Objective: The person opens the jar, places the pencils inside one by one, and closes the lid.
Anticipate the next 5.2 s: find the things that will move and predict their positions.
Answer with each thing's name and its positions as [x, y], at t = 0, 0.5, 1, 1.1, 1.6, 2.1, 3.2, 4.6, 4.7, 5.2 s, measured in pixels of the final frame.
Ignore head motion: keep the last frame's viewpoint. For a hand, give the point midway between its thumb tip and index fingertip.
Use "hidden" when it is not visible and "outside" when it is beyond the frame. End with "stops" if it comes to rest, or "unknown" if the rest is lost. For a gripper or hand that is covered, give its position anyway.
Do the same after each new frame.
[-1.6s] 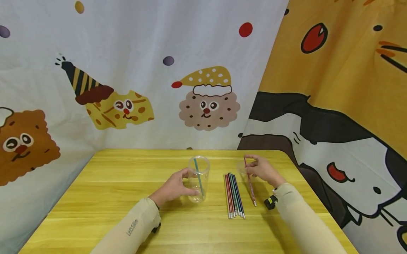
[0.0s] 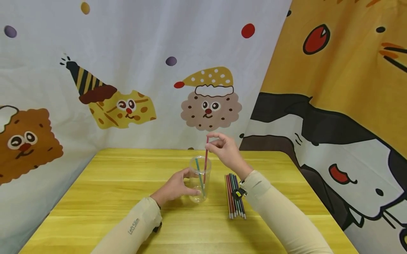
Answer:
red patterned pencil: [206, 160] [205, 171] [203, 174] [203, 175] [202, 177] [201, 178] [199, 181] stops
right hand: [206, 141] [203, 150] [204, 153] [204, 154] [200, 159] [198, 161] [195, 167] [243, 185] stops

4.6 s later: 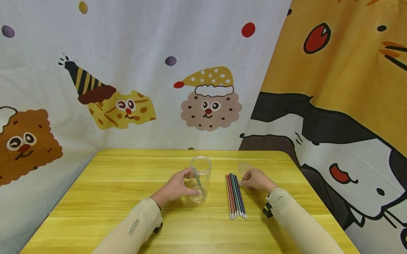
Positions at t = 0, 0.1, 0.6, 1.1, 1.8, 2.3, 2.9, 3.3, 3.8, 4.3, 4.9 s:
purple striped pencil: [241, 196] [241, 196] [241, 196] [241, 197] [245, 197] [253, 197] [253, 192] [254, 188] [243, 161] [226, 140] [215, 148]
right hand: [243, 185] [244, 185] [243, 185] [242, 184] [243, 185] [244, 184] [246, 179] [249, 166] [250, 142] [242, 127] [227, 129]

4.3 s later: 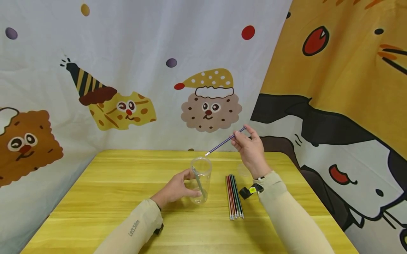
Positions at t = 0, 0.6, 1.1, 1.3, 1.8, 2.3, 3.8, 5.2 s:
purple striped pencil: [226, 141] [216, 149] [212, 152] [210, 155] [207, 170] [204, 179] [199, 182] [198, 182]
right hand: [242, 128] [227, 130] [220, 134] [216, 136] [205, 150] [200, 161] [195, 168] [241, 184]

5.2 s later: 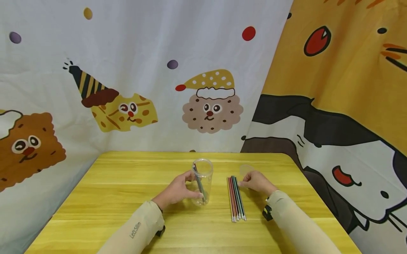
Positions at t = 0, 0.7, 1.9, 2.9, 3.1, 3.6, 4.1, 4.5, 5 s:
black striped pencil: [240, 198] [241, 198] [252, 198] [253, 197] [252, 197] [253, 197] [251, 197] [245, 180] [225, 145]
right hand: [242, 185] [242, 187] [246, 186] [245, 186] [245, 186] [245, 186] [247, 186] [243, 167] [237, 125]

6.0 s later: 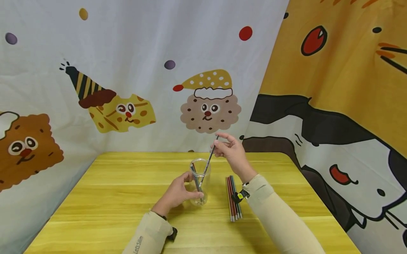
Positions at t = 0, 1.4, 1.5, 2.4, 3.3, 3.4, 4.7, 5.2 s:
black striped pencil: [209, 160] [200, 180] [200, 180] [199, 182] stops
right hand: [216, 138] [198, 161] [197, 162] [195, 168] [192, 168] [192, 168] [227, 176] [230, 178]

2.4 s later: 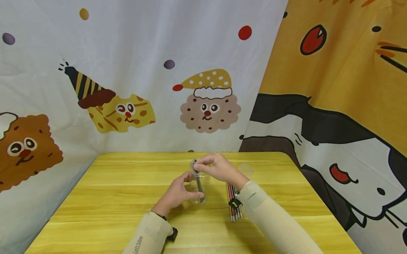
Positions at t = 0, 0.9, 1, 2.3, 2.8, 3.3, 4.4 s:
right hand: [195, 168] [192, 168] [192, 168] [227, 176] [230, 178] [233, 179] [235, 180]

